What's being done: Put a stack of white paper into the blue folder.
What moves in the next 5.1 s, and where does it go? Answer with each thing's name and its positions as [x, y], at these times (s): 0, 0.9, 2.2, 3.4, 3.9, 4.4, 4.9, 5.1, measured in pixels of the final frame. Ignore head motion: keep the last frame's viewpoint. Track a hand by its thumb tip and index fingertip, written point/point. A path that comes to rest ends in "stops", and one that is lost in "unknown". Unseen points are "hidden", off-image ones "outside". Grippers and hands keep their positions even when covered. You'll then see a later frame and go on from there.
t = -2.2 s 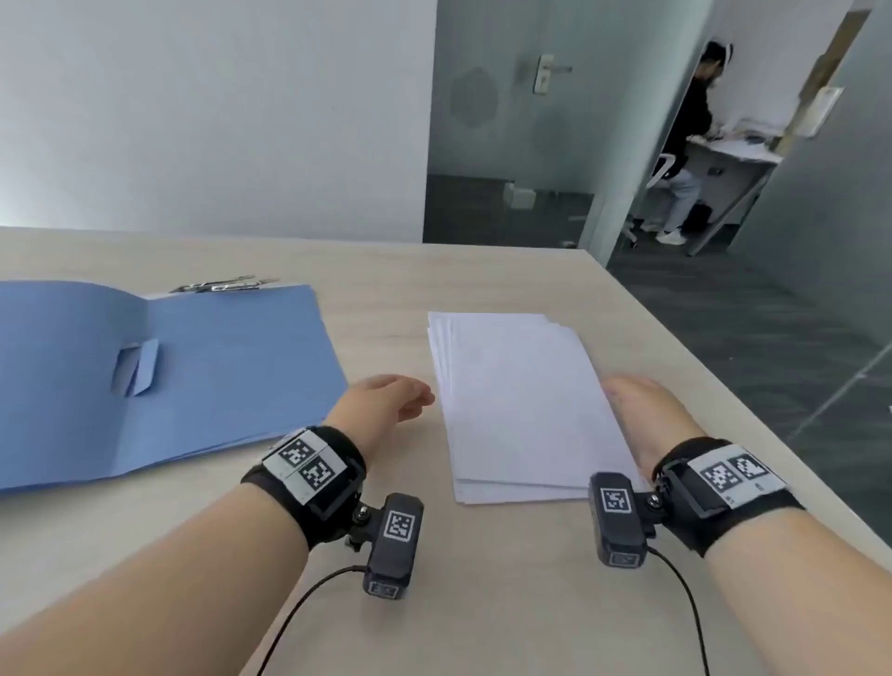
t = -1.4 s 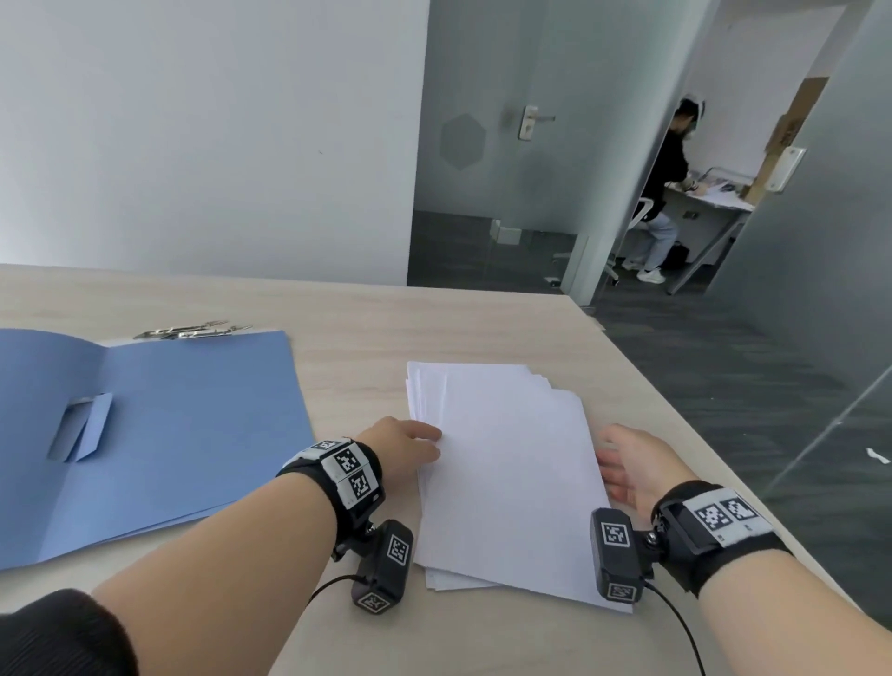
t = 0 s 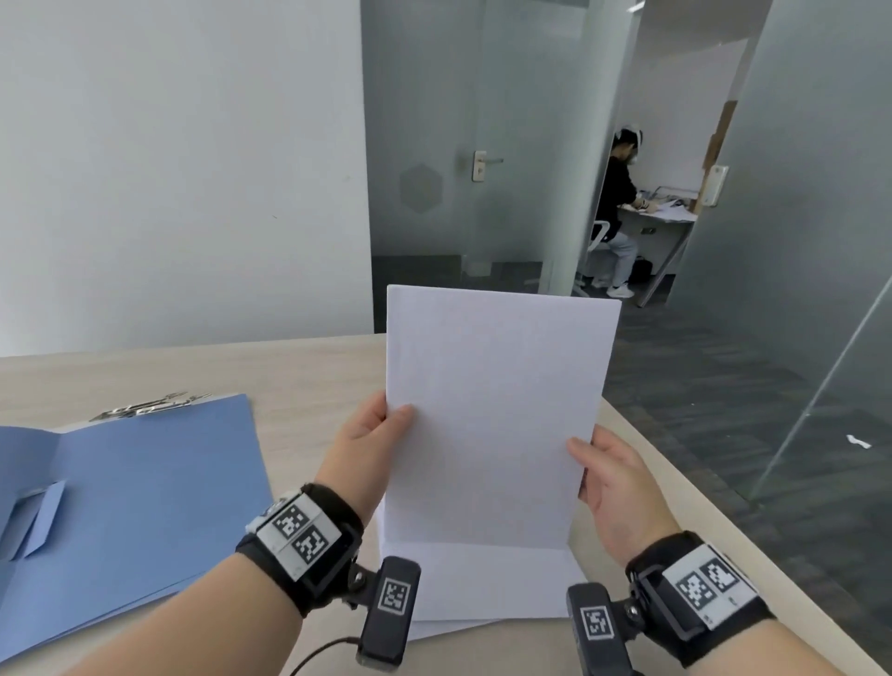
first stack of white paper: [493, 415] [385, 384] [125, 478] [124, 486] [135, 488] hidden hidden hidden
blue folder with white clip: [63, 523] [63, 523] [14, 536] [5, 541] [44, 539] [145, 495] [161, 484] [222, 452]
left hand: [408, 410]/[429, 395] [302, 426]/[320, 418] outside outside outside/[41, 583] [20, 601]/[37, 576] [38, 611]/[49, 560] [118, 557]/[127, 524]
right hand: [568, 443]/[546, 429] [457, 462]/[436, 449] [211, 504]/[206, 503] [205, 507]/[200, 503] [206, 510]/[206, 503] [212, 499]/[199, 501] [262, 485]/[250, 487] [316, 470]/[295, 461]

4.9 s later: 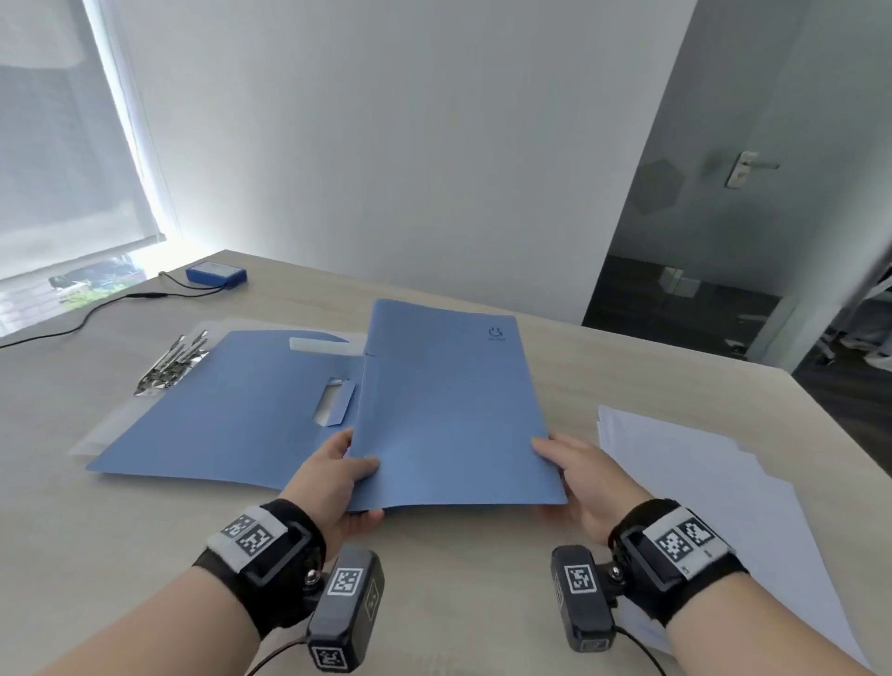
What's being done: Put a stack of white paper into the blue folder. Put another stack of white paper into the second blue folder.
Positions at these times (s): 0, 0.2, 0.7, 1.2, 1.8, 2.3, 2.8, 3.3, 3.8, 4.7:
blue folder with white clip: [450, 407] [510, 400] [617, 438] [674, 461] [688, 453] [744, 451] [799, 416] [755, 393] [768, 412] [768, 412]
left hand: [376, 467]/[384, 433] [433, 453]/[438, 429] [498, 390]/[489, 381] [542, 418]/[530, 442] [572, 450]/[594, 422] [654, 478]/[662, 457] [663, 488]/[670, 494] [659, 491]/[668, 494] [634, 497]/[657, 492] [666, 530]/[633, 526]
right hand: [533, 441]/[518, 438] [587, 448]/[569, 432] [719, 485]/[694, 460] [780, 515]/[757, 487] [785, 520]/[761, 487] [815, 524]/[792, 508] [822, 479]/[816, 467] [779, 428]/[769, 430] [865, 518]/[845, 518] [858, 589]/[845, 602]

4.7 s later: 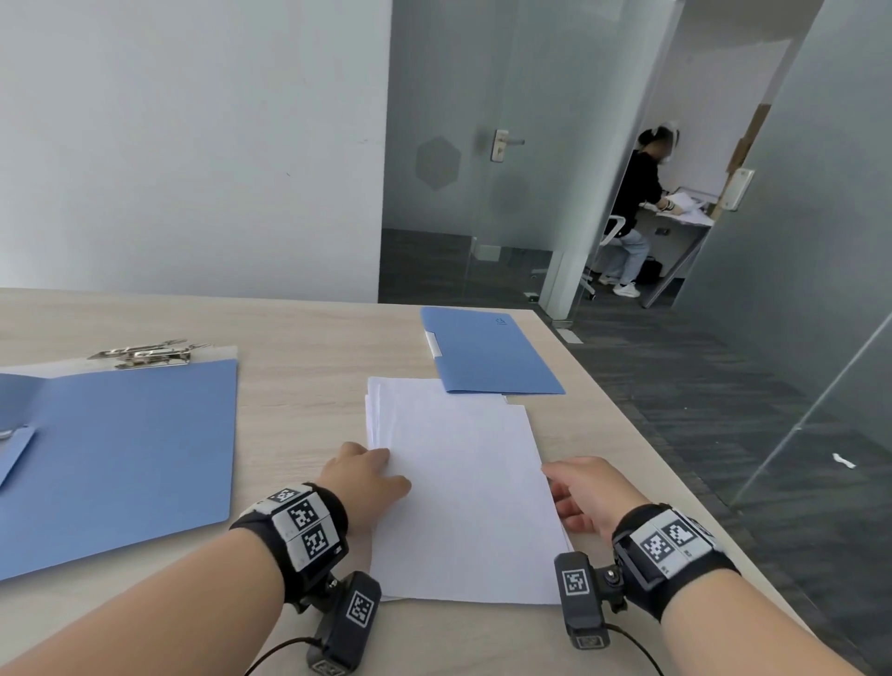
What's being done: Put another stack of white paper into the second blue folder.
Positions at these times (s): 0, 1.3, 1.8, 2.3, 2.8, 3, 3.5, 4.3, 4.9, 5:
second stack of white paper: [460, 488] [500, 441] [512, 406] [524, 422] [420, 370] [319, 387] [138, 430] [93, 435] stops
second blue folder with white clip: [77, 460] [77, 460] [77, 460] [77, 460] [77, 460] [77, 460] [77, 460] outside outside outside
left hand: [403, 479]/[386, 484] [413, 410]/[422, 405] [421, 382]/[435, 366] [440, 426]/[450, 411] [343, 403]/[358, 398] [244, 416]/[262, 416] outside outside outside outside
right hand: [546, 472]/[541, 485] [586, 452]/[574, 451] [578, 414]/[561, 399] [567, 447]/[552, 414] [487, 433]/[470, 427] [394, 423]/[380, 424] [204, 446]/[204, 455] [150, 450]/[158, 454] stops

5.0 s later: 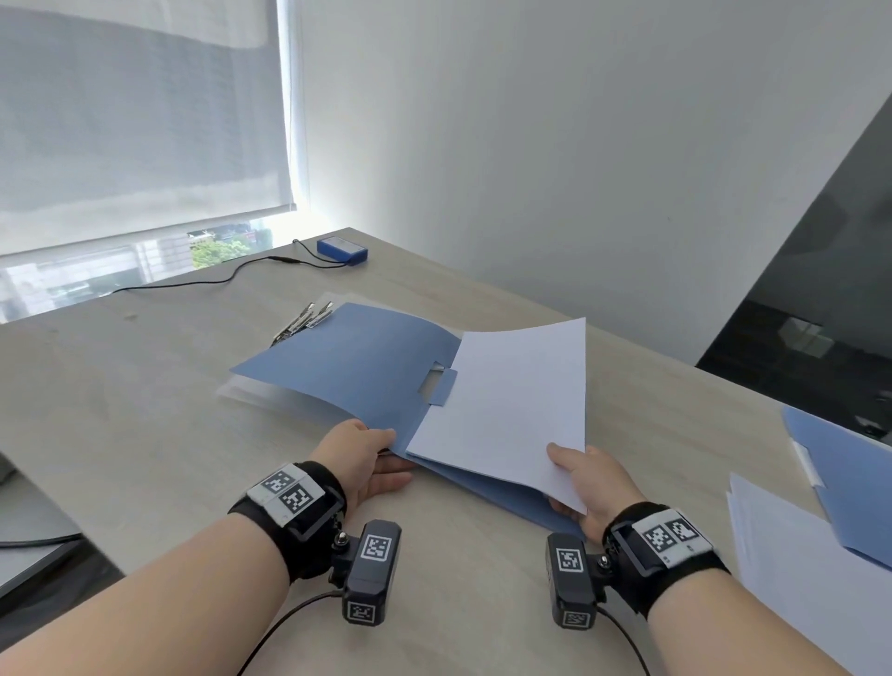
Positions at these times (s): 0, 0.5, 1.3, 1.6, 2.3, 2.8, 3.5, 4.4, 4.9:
second stack of white paper: [511, 410] [506, 411] [513, 424] [529, 444] [562, 546] [592, 560] hidden hidden hidden
second blue folder with white clip: [431, 396] [429, 393] [440, 395] [458, 415] [557, 463] [568, 457] [735, 461] outside [802, 529]
left hand: [395, 433]/[396, 432] [391, 437]/[408, 426] [423, 400]/[463, 443] [433, 413]/[482, 452] [477, 474]/[475, 474] [478, 478]/[484, 473] [597, 488]/[605, 485] [707, 451]/[674, 463] [642, 449]/[647, 454]
right hand: [546, 446]/[545, 452] [539, 446]/[539, 449] [544, 459]/[546, 463] [567, 485]/[565, 488] [588, 507]/[593, 512] [614, 493]/[608, 501] [782, 549]/[759, 538] outside [876, 629]/[842, 595]

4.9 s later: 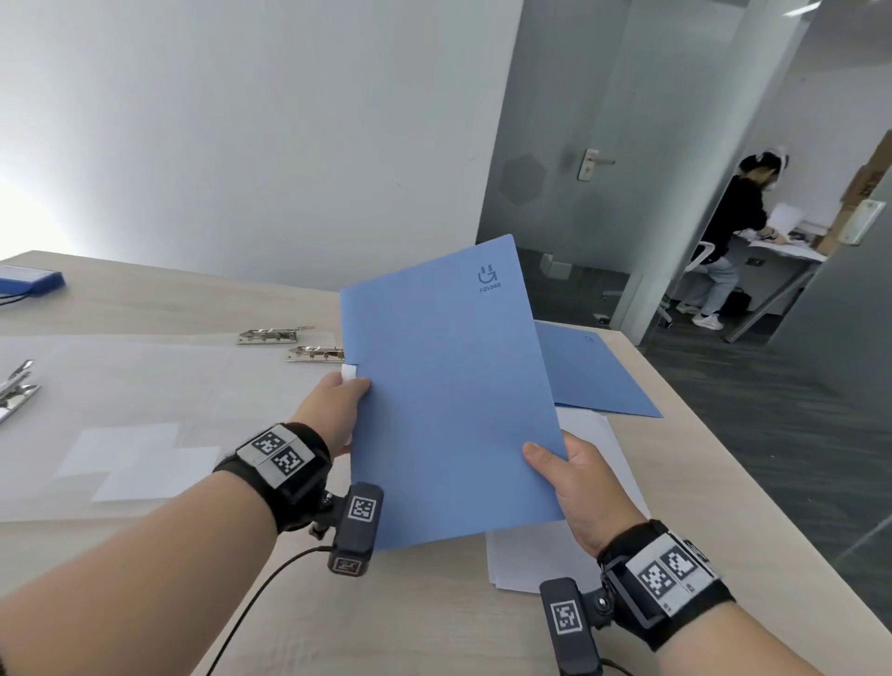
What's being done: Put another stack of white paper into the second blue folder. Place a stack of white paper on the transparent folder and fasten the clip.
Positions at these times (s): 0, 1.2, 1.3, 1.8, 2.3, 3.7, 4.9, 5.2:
second blue folder with white clip: [449, 397] [557, 408] [568, 400] [595, 351] [582, 362] stops
third stack of white paper: hidden [556, 548] [556, 548] [556, 548] [556, 548] [571, 499] [607, 428] [565, 408]
left hand: [366, 385]/[373, 388] [499, 415]/[505, 407] [502, 414]/[505, 414] [503, 426]/[510, 430] [495, 429]/[506, 431] [496, 441]/[494, 441] [543, 423]/[557, 423] [504, 395]/[519, 406]
right hand: [529, 446]/[512, 433] [660, 465]/[642, 446] [667, 454]/[654, 434] [673, 403]/[657, 377] [670, 421]/[664, 424] [662, 479]/[657, 489] [662, 466]/[654, 449] [623, 457]/[612, 443]

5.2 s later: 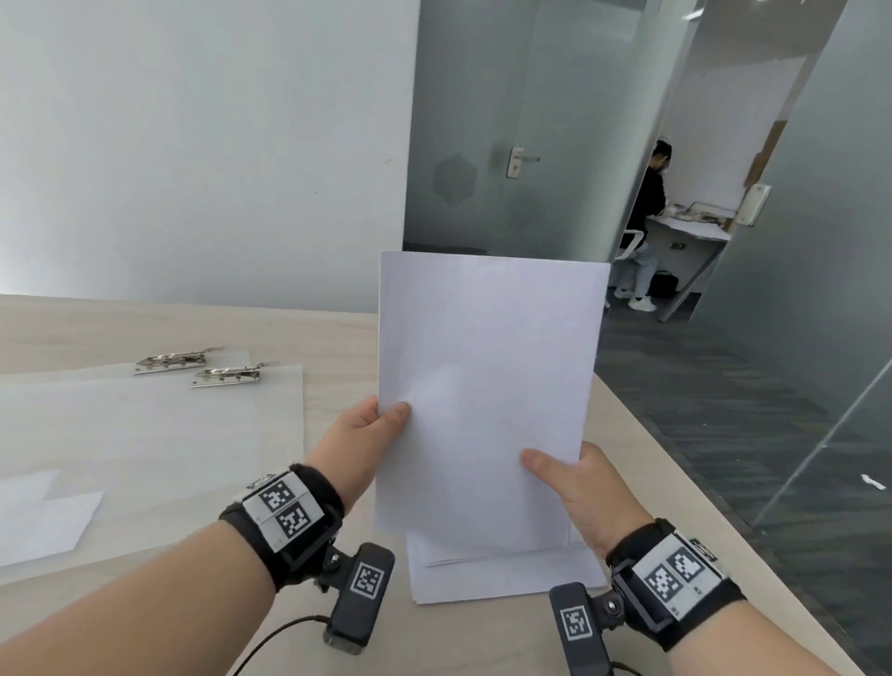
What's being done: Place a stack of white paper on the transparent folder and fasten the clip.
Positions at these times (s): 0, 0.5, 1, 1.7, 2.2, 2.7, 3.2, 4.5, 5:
third stack of white paper: [485, 404] [374, 394] [251, 392] [62, 475] [44, 498] [42, 507] [33, 509] [20, 517] [20, 517]
transparent folder with metal clips: [132, 467] [67, 479] [79, 500] [39, 471] stops
left hand: [403, 401]/[421, 410] [133, 486]/[117, 470] outside/[34, 477] outside outside outside outside outside outside
right hand: [525, 449]/[515, 436] [407, 424]/[399, 421] [266, 423]/[263, 425] [103, 481]/[102, 481] [85, 476]/[90, 482] [141, 470]/[132, 458] [138, 472]/[129, 459] [135, 457]/[132, 456] [135, 454]/[131, 455]

